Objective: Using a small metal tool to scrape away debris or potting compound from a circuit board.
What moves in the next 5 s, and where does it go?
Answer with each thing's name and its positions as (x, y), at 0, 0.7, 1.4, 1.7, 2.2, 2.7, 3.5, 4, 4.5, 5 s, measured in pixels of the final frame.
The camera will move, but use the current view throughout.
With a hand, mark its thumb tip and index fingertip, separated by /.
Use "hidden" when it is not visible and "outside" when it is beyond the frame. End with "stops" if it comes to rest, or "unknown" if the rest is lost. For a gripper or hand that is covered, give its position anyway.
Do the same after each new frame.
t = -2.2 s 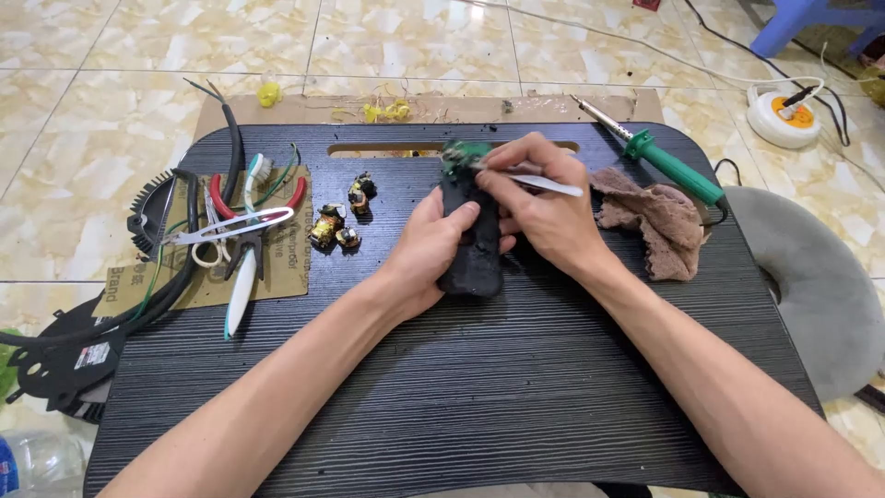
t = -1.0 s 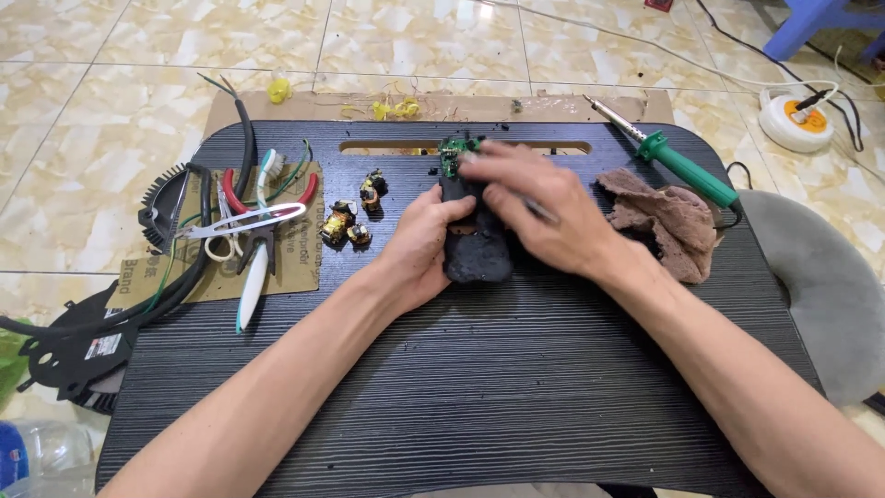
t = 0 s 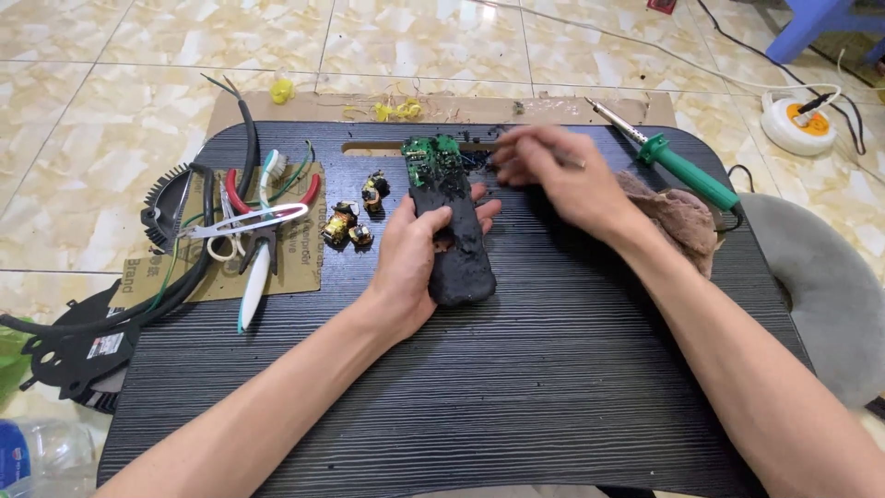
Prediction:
green circuit board in black potting compound: (451, 221) (427, 217) (456, 217) (457, 212) (458, 188) (456, 262) (473, 214) (475, 220) stops
silver tweezers: (564, 159) (558, 180) (552, 200) (576, 166) stops
flat metal scraper blade: (246, 221) (246, 221) (246, 221) (246, 221) (234, 220) (340, 205) (497, 183) (497, 195) (490, 192) (489, 189)
left hand: (449, 215)/(452, 185) (431, 192)/(385, 179) (455, 202)/(463, 186) (461, 210)/(463, 173) (436, 199)/(448, 181) (454, 216)/(453, 192) (486, 199)/(487, 184) (489, 186)/(489, 187) (486, 183)/(487, 185) (490, 184)/(490, 193)
right hand: (523, 139)/(497, 139) (473, 129)/(450, 120) (507, 229)/(531, 173) (521, 194)/(526, 176) (283, 213)/(278, 202) (319, 168)/(312, 177) (532, 189)/(515, 184) (521, 195)/(504, 191) (525, 201)/(495, 190) (519, 204)/(488, 184)

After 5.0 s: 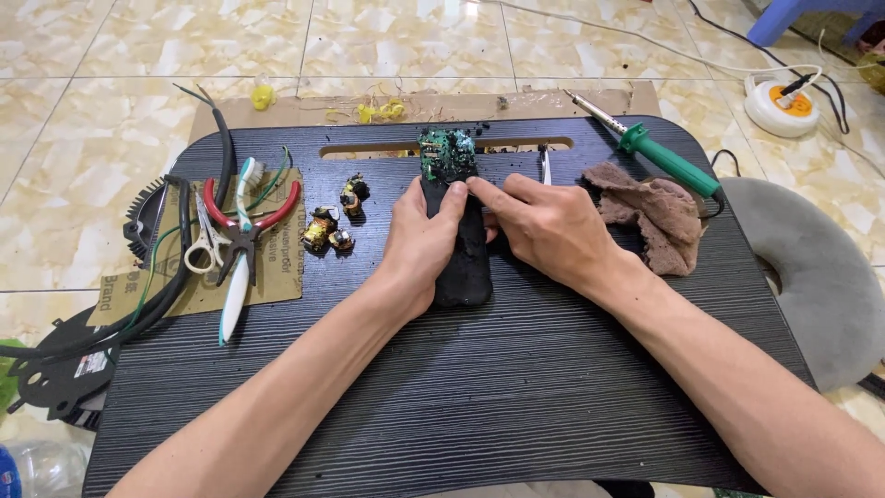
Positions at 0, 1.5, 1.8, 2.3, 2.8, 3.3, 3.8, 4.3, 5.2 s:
right hand: (497, 200)/(465, 181) (497, 201)/(468, 188) (490, 207)/(466, 184) (488, 188)/(466, 176) (497, 187)/(476, 181) (505, 185)/(485, 178) (496, 192)/(473, 166) (494, 192)/(474, 165) (490, 193)/(470, 185)

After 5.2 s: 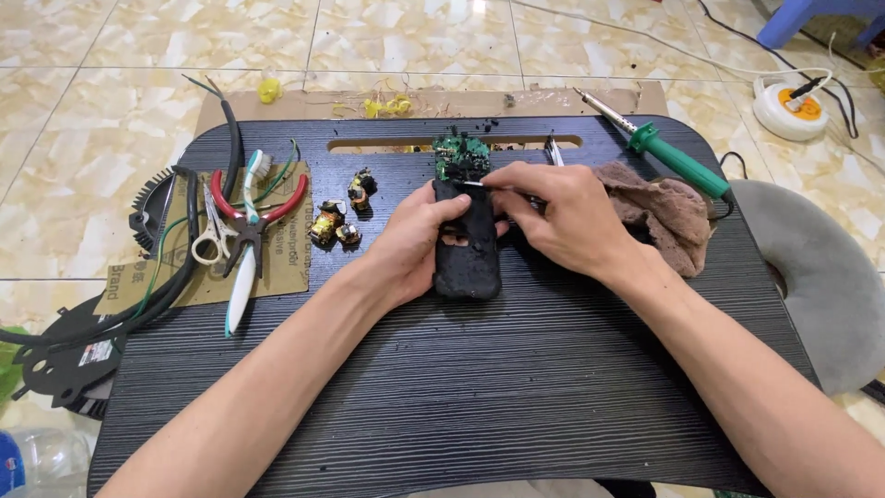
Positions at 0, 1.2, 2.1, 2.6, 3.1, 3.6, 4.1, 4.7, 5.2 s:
flat metal scraper blade: (473, 183) (474, 139) (491, 184) (487, 187) (490, 173) (492, 179) (487, 180) (488, 179) (493, 172)
left hand: (476, 194)/(480, 183) (464, 183)/(479, 163) (475, 193)/(478, 176) (477, 192)/(470, 188) (476, 195)/(472, 190) (472, 193)/(471, 179) (476, 197)/(471, 180) (474, 196)/(471, 179) (481, 197)/(478, 181)
right hand: (499, 192)/(480, 183) (492, 143)/(483, 131) (520, 189)/(505, 185) (519, 191)/(506, 196) (506, 188)/(509, 193) (519, 188)/(512, 191) (511, 193)/(504, 195) (512, 185)/(508, 192) (509, 186)/(509, 192)

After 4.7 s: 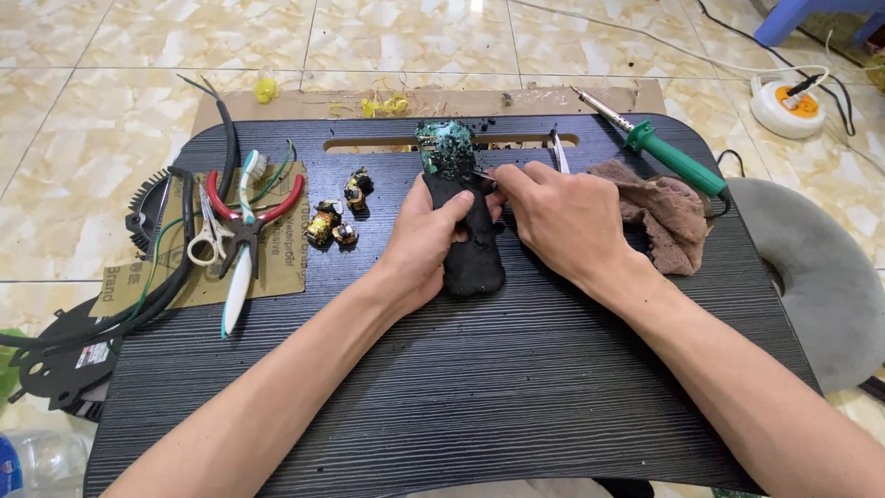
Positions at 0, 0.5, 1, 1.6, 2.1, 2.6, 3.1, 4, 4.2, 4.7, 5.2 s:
flat metal scraper blade: (484, 176) (490, 168) (487, 175) (489, 175) (483, 180) (488, 177) (502, 158) (495, 196) (491, 195) (485, 184) (503, 164)
left hand: (470, 193)/(468, 176) (477, 194)/(475, 178) (476, 199)/(475, 178) (475, 196)/(478, 173) (482, 203)/(478, 175) (482, 200)/(483, 180) (474, 192)/(477, 167) (494, 198)/(476, 173) (499, 199)/(482, 187) (492, 195)/(480, 184) (484, 190)/(479, 173)
right hand: (509, 181)/(504, 189) (505, 183)/(505, 189) (511, 183)/(508, 193) (506, 182)/(506, 186) (509, 187)/(509, 198) (510, 185)/(515, 195) (513, 172)/(517, 179) (517, 193)/(524, 209) (509, 194)/(519, 208) (504, 190)/(510, 204) (503, 170)/(515, 183)

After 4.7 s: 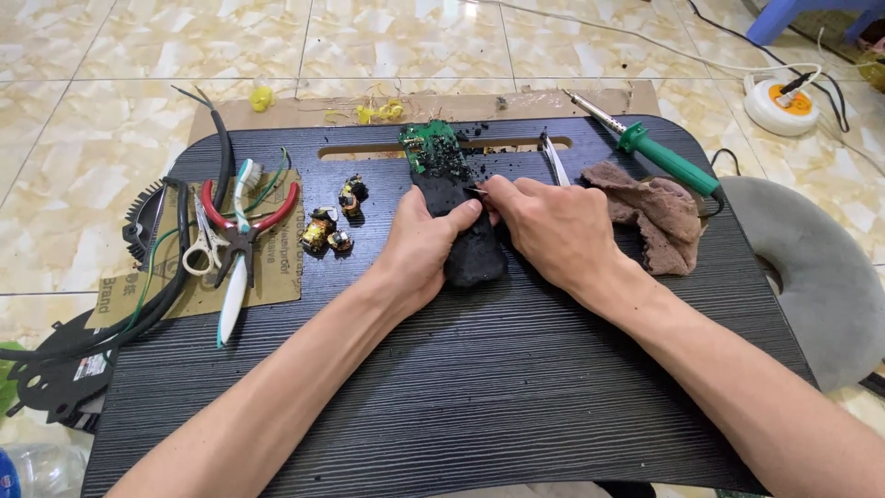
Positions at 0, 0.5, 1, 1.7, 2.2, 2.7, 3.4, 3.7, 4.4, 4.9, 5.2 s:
flat metal scraper blade: (477, 190) (495, 169) (493, 177) (494, 189) (492, 190) (491, 182) (486, 176) (489, 171) (482, 194) (480, 189) (480, 183)
left hand: (485, 200)/(473, 189) (476, 195)/(471, 179) (476, 193)/(475, 177) (484, 200)/(480, 185) (483, 200)/(476, 188) (483, 197)/(480, 186) (470, 182)/(465, 175) (474, 201)/(467, 181) (482, 194)/(473, 186) (477, 190)/(465, 188) (475, 188)/(463, 192)
right hand: (497, 195)/(503, 208) (495, 175)/(507, 187) (502, 172)/(506, 198) (503, 186)/(512, 220) (501, 191)/(511, 225) (496, 179)/(510, 215) (500, 178)/(508, 196) (503, 168)/(517, 185) (494, 194)/(492, 197) (493, 197)/(489, 204) (490, 198)/(485, 207)

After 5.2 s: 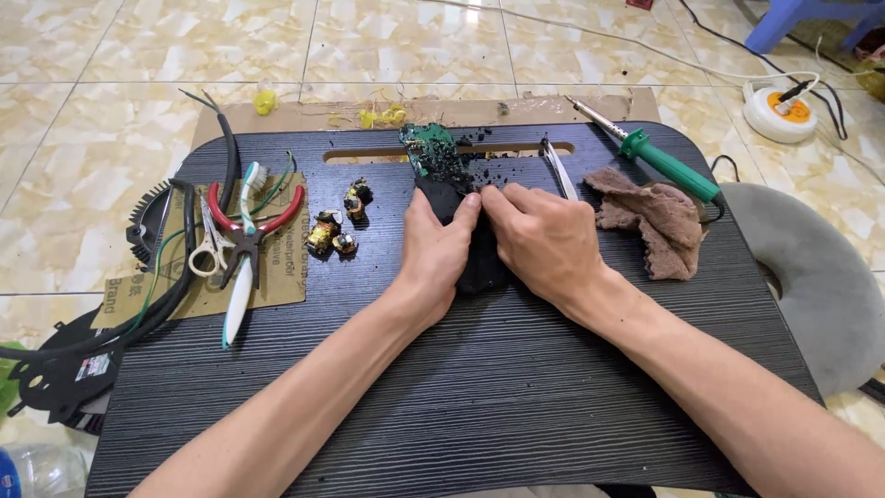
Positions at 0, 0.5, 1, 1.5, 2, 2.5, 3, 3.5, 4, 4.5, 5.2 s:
green circuit board in black potting compound: (455, 206) (461, 206) (465, 212) (462, 208) (464, 207) (466, 212) (466, 213) (468, 211) (469, 210) (472, 213) (475, 216)
left hand: (481, 193)/(469, 196) (481, 192)/(477, 190) (477, 199)/(473, 193) (486, 201)/(478, 189) (484, 198)/(479, 188) (484, 206)/(479, 192) (480, 203)/(478, 192) (487, 209)/(483, 192) (491, 204)/(491, 186) (492, 207)/(489, 188) (493, 212)/(490, 195)
right hand: (496, 203)/(491, 212) (497, 185)/(489, 193) (501, 197)/(497, 201) (489, 190)/(491, 200) (496, 193)/(494, 196) (494, 196)/(500, 204) (495, 194)/(499, 203) (493, 194)/(497, 203) (497, 180)/(495, 196) (501, 182)/(503, 212) (498, 195)/(513, 225)

